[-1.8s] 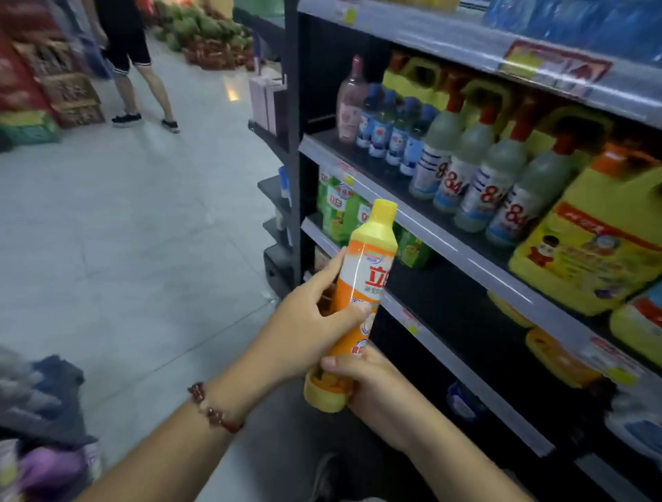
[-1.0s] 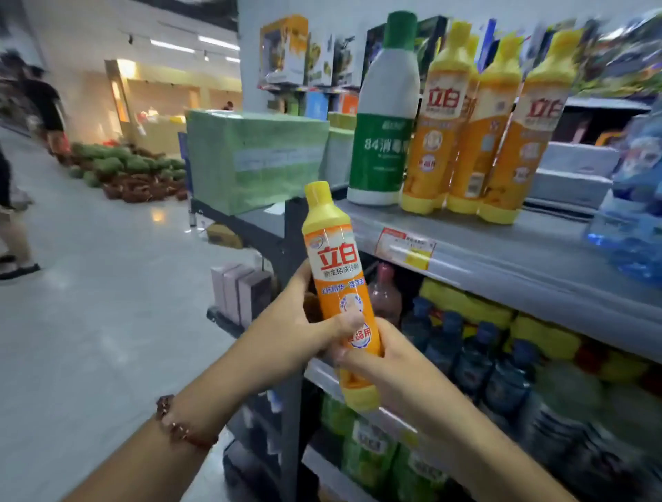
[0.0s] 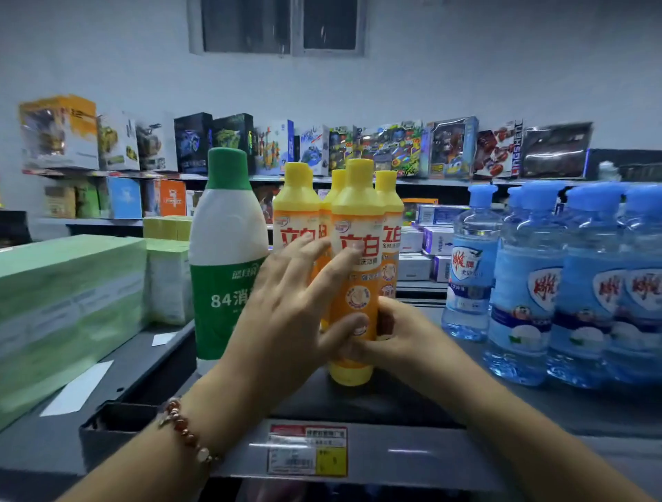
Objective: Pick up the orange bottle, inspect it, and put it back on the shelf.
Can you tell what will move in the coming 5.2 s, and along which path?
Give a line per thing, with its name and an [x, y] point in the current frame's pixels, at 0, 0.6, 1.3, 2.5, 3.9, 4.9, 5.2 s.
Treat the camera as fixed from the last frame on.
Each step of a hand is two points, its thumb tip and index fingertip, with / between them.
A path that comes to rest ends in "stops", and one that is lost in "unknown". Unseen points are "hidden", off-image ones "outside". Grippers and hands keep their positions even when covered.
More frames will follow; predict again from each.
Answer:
left hand: [361, 310]/[347, 239] [346, 337]/[339, 272] outside outside outside outside outside
right hand: [335, 345]/[336, 312] [332, 337]/[340, 290] outside unknown

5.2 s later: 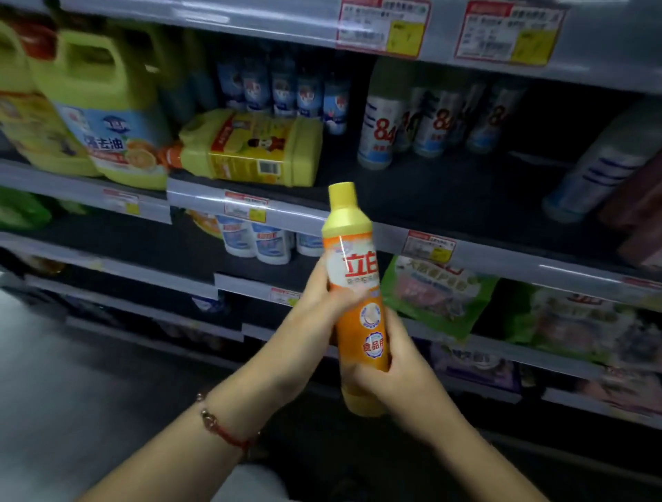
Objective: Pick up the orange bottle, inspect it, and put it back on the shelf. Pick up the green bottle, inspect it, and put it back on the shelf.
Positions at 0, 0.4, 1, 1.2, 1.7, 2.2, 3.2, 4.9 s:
orange dish soap bottle: [357, 300] [252, 264] outside outside outside outside outside hidden
left hand: [368, 288]/[360, 255] [275, 279]/[254, 186] outside outside outside outside outside outside
right hand: [329, 368]/[351, 298] [229, 339]/[248, 275] outside outside outside outside outside outside

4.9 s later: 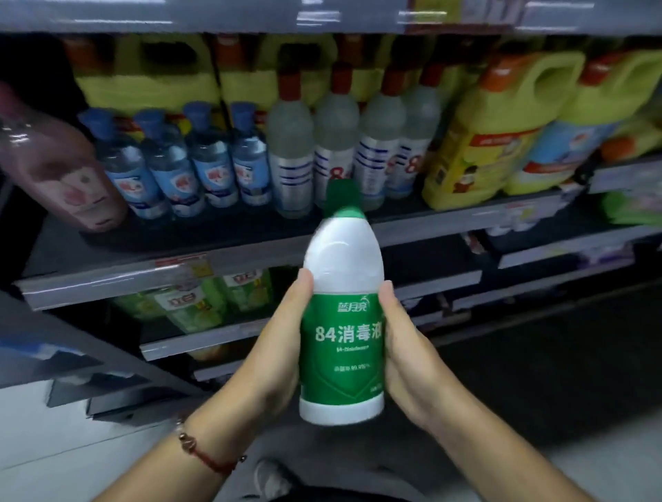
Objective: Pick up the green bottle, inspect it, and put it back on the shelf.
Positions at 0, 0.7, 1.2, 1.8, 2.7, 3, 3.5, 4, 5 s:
green and white disinfectant bottle: [342, 305] outside outside outside outside outside outside outside outside
left hand: [319, 272]/[353, 274] outside outside outside outside outside outside outside outside
right hand: [378, 283]/[333, 294] outside/[639, 373] outside outside outside outside outside outside outside

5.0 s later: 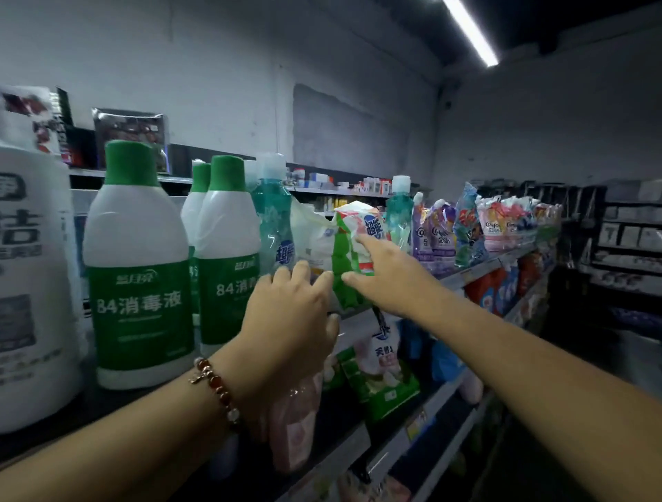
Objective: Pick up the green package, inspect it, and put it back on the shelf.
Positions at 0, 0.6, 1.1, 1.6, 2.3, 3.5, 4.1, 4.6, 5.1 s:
green and white floral soap powder bag: [313, 243] [375, 226] [490, 338] outside outside [474, 299] [432, 316] [429, 339] [379, 359]
teal and pink pump bottle: [399, 215] [399, 215] [399, 215] [399, 215] [399, 215] [399, 215] [400, 234] [418, 219] [347, 208]
left hand: [343, 308]/[331, 264] [427, 285]/[354, 224] [489, 390]/[473, 362] outside outside [477, 310]/[457, 296] [458, 315]/[417, 310] [453, 343]/[427, 336] [407, 365]/[374, 365]
right hand: [341, 274]/[352, 231] [383, 179]/[397, 195] [527, 330]/[512, 328] outside outside [497, 292]/[490, 300] [406, 218]/[413, 207] [427, 215]/[418, 198] [357, 189]/[354, 187]

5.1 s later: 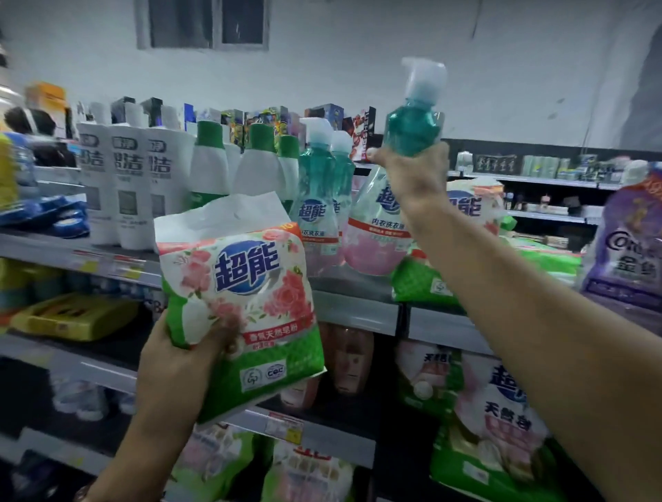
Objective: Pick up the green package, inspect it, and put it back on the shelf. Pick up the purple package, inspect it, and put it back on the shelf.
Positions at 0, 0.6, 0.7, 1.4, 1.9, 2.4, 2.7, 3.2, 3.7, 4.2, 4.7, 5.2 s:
green and white floral soap powder bag: [243, 305] [256, 281] [269, 275] [528, 212] [548, 240] [542, 245] [548, 253] [542, 246] stops
teal and pink pump bottle: [396, 176] [370, 206] stops
purple fabric softener pouch: [628, 243] [628, 243] [628, 243] [628, 243] [628, 243] [654, 259] outside outside outside outside outside hidden
left hand: [240, 319]/[221, 300] [245, 296]/[240, 276] [259, 292]/[255, 270] [536, 224]/[518, 204] [552, 251]/[525, 194] [533, 266]/[536, 202] [525, 270]/[531, 219] outside outside outside outside unknown
right hand: [366, 146]/[399, 147] [344, 196]/[400, 160] [336, 211]/[384, 169] [618, 208]/[598, 200] [602, 250]/outside outside outside outside outside outside outside unknown

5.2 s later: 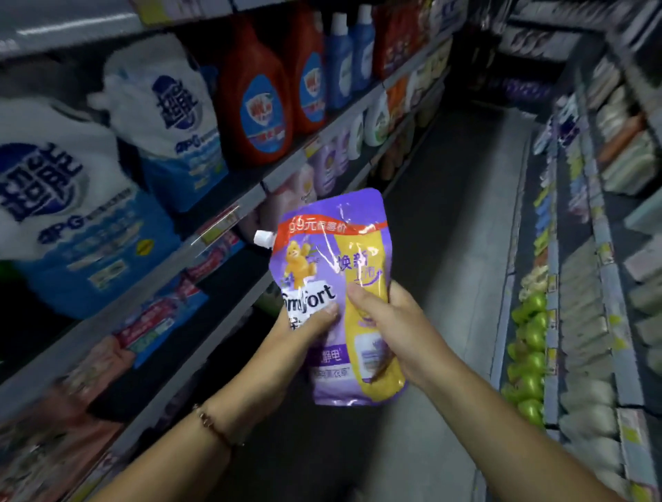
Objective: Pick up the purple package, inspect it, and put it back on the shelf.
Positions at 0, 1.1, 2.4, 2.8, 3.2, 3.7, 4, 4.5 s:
purple fabric softener pouch: [336, 300] outside outside outside hidden hidden hidden hidden
purple fabric softener pouch: hidden hidden hidden hidden hidden outside hidden [94, 347]
left hand: [336, 306]/[336, 282] outside outside outside outside outside unknown
right hand: [348, 286]/[343, 285] outside outside outside outside outside unknown

